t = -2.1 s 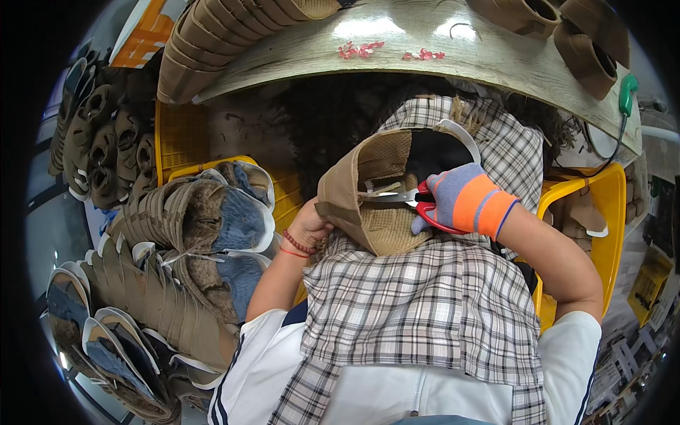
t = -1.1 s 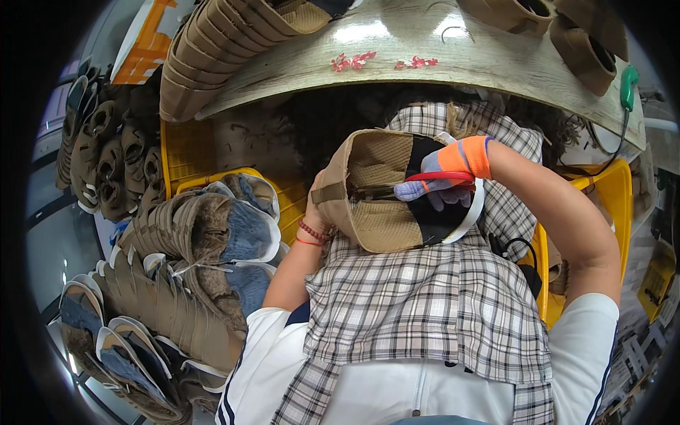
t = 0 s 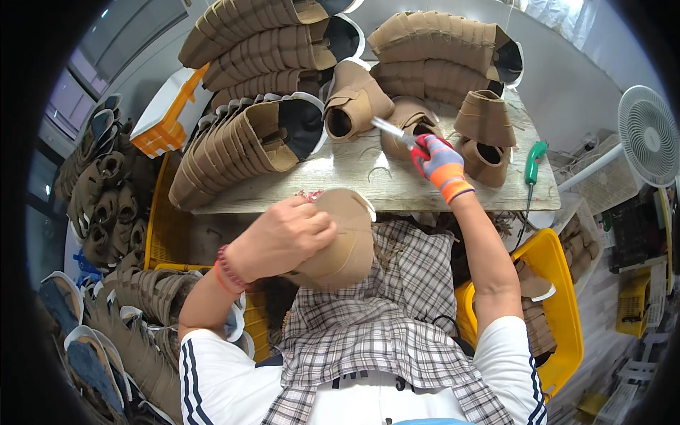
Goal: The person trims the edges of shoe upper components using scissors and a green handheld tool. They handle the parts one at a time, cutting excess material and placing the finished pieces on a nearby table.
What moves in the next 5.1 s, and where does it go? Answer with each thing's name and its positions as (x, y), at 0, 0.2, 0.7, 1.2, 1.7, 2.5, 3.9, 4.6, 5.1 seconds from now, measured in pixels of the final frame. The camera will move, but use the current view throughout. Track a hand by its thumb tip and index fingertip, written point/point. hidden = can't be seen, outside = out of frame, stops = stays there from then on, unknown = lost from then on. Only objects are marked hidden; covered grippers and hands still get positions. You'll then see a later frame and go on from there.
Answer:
red-handled scissors: (409, 140) (404, 197) (543, 273) (512, 291) (433, 317) (381, 283) (353, 277) (354, 275) (380, 283)
tan shoe upper: (335, 242) (286, 242) (417, 199) (429, 147) stops
tan shoe upper: (409, 123) (409, 157) (494, 243) (438, 250) (343, 270) (329, 292) stops
left hand: (315, 240)/(326, 226) (249, 242)/(258, 222) (399, 196)/(415, 186) (362, 234)/(372, 213) (309, 275)/(312, 287) (284, 294)/(295, 285) (292, 282)/(300, 277) stops
right hand: (416, 154)/(423, 141) (415, 202)/(419, 192) (522, 278)/(538, 261) (503, 289)/(500, 286) (416, 316)/(410, 306) (392, 289)/(392, 274) (364, 282)/(368, 268) (367, 281)/(369, 270) (393, 285)/(393, 269)

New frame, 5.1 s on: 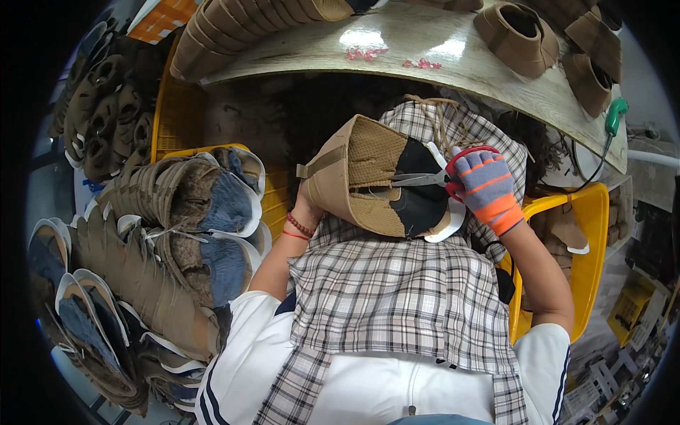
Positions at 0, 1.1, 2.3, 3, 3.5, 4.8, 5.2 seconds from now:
red-handled scissors: (441, 178) (438, 194) (400, 212) (393, 199) (388, 200) (386, 205) (420, 205)
tan shoe upper: (377, 178) (369, 190) (362, 197) (362, 196) (364, 195) (364, 197) (369, 191)
left hand: (320, 165)/(334, 154) (329, 207)/(328, 193) (323, 212)/(329, 204) (330, 214)/(333, 205) (330, 214)/(333, 203) (329, 217)/(334, 203) (321, 181)/(332, 175)
right hand: (455, 185)/(460, 166) (444, 208)/(450, 194) (423, 222)/(425, 201) (415, 208)/(413, 189) (410, 202)/(413, 191) (386, 234)/(414, 206) (437, 224)/(441, 216)

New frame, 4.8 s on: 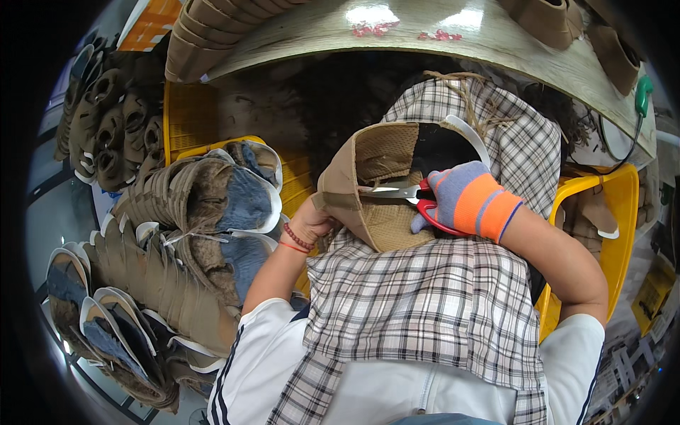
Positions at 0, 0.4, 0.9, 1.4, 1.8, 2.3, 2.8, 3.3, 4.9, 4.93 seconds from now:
red-handled scissors: (412, 193) (448, 191) (426, 170) (428, 194) (509, 176) (541, 121) (558, 129) (561, 142) (449, 139) (448, 141)
tan shoe upper: (388, 183) (392, 178) (390, 177) (378, 171) (317, 126) outside (544, 3) stops
tan shoe upper: hidden hidden hidden outside outside outside outside hidden (407, 163) (408, 163)
left hand: (352, 207)/(357, 191) (340, 170)/(352, 163) (362, 178)/(360, 155) (337, 178)/(343, 158) (271, 132)/(285, 92) unknown
right hand: (413, 226)/(442, 192) (467, 213)/(471, 203) (412, 183)/(453, 201) (426, 220)/(455, 204) (490, 176)/(497, 173) (525, 124)/(529, 126) (534, 126)/(531, 128) (547, 139)/(547, 132) (462, 154)/(471, 133) (459, 154)/(468, 133)

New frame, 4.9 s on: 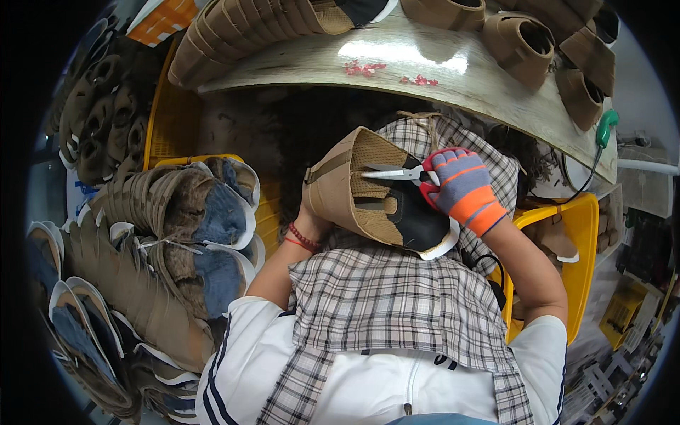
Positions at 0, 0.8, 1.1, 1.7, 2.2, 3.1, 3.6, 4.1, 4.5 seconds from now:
red-handled scissors: (416, 174) (419, 172) (415, 170) (403, 194) (405, 172) (386, 225) (393, 224) (397, 217) (382, 218)
tan shoe upper: (377, 193) (376, 194) (374, 194) (363, 189) (360, 189) (357, 210) stops
left hand: (314, 170)/(342, 162) (326, 167)/(340, 164) (326, 168)/(339, 164) (317, 165)/(327, 158) (317, 167)/(324, 169) (323, 225)/(326, 217) stops
right hand: (426, 186)/(435, 167) (427, 182)/(437, 169) (428, 181)/(434, 167) (416, 203)/(421, 189) (412, 193)/(425, 187) (404, 237)/(403, 216) (407, 233)/(410, 219) (410, 229)/(417, 213) (400, 226)/(405, 212)

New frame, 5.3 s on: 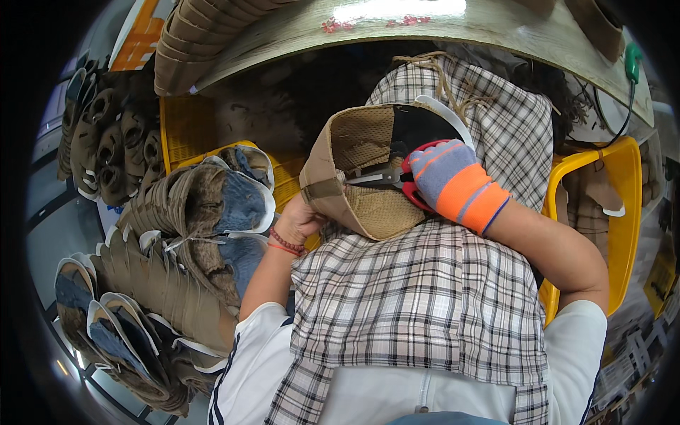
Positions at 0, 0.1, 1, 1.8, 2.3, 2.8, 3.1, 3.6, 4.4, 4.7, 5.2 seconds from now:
red-handled scissors: (395, 177) (413, 167) (427, 177) (414, 179) (442, 155) (430, 153) (413, 148) (404, 153) (412, 196) (421, 191) (441, 186)
tan shoe upper: (372, 170) (373, 169) (381, 172) (379, 170) (389, 155) (383, 160) (375, 159) (371, 158) (376, 172) (381, 170) (385, 166)
left hand: (339, 196)/(340, 185) (339, 194)/(339, 183) (345, 198)/(354, 183) (343, 186)/(344, 173) (336, 134)/(347, 126) (336, 147)/(344, 132) (339, 147)/(341, 128) (324, 134)/(331, 127) (334, 188)/(334, 166) (340, 184)/(340, 163) (338, 182)/(342, 164)
right hand: (416, 186)/(423, 168) (426, 186)/(437, 166) (431, 203)/(453, 171) (418, 199)/(443, 181) (451, 148)/(462, 190) (424, 165)/(449, 178) (399, 159)/(443, 180) (385, 165)/(436, 179) (409, 212)/(439, 202) (419, 209)/(446, 200) (446, 202)/(459, 184)

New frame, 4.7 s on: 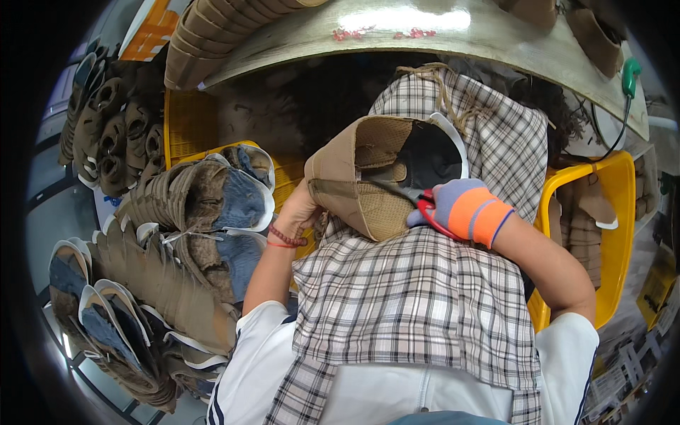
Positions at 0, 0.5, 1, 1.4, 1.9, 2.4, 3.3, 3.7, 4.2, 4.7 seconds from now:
red-handled scissors: (420, 198) (439, 194) (430, 185) (462, 165) (473, 148) (475, 145) (459, 152) (439, 152) (453, 147) (414, 141)
tan shoe upper: (380, 176) (385, 173) (383, 164) (278, 105) outside outside stops
tan shoe upper: outside outside outside outside outside outside (379, 152) (378, 151) (382, 153) (381, 156)
left hand: (341, 187)/(342, 167) (340, 186)/(343, 169) (330, 165)/(342, 155) (240, 140)/(238, 112) unknown
right hand: (417, 215)/(443, 208) (443, 209)/(456, 193) (421, 218)/(451, 192) (444, 167)/(446, 175) (460, 160)/(458, 168) (465, 157)/(452, 167) (473, 169)/(478, 148) (451, 167)/(455, 148) (461, 163)/(466, 146) (433, 150)/(435, 126)

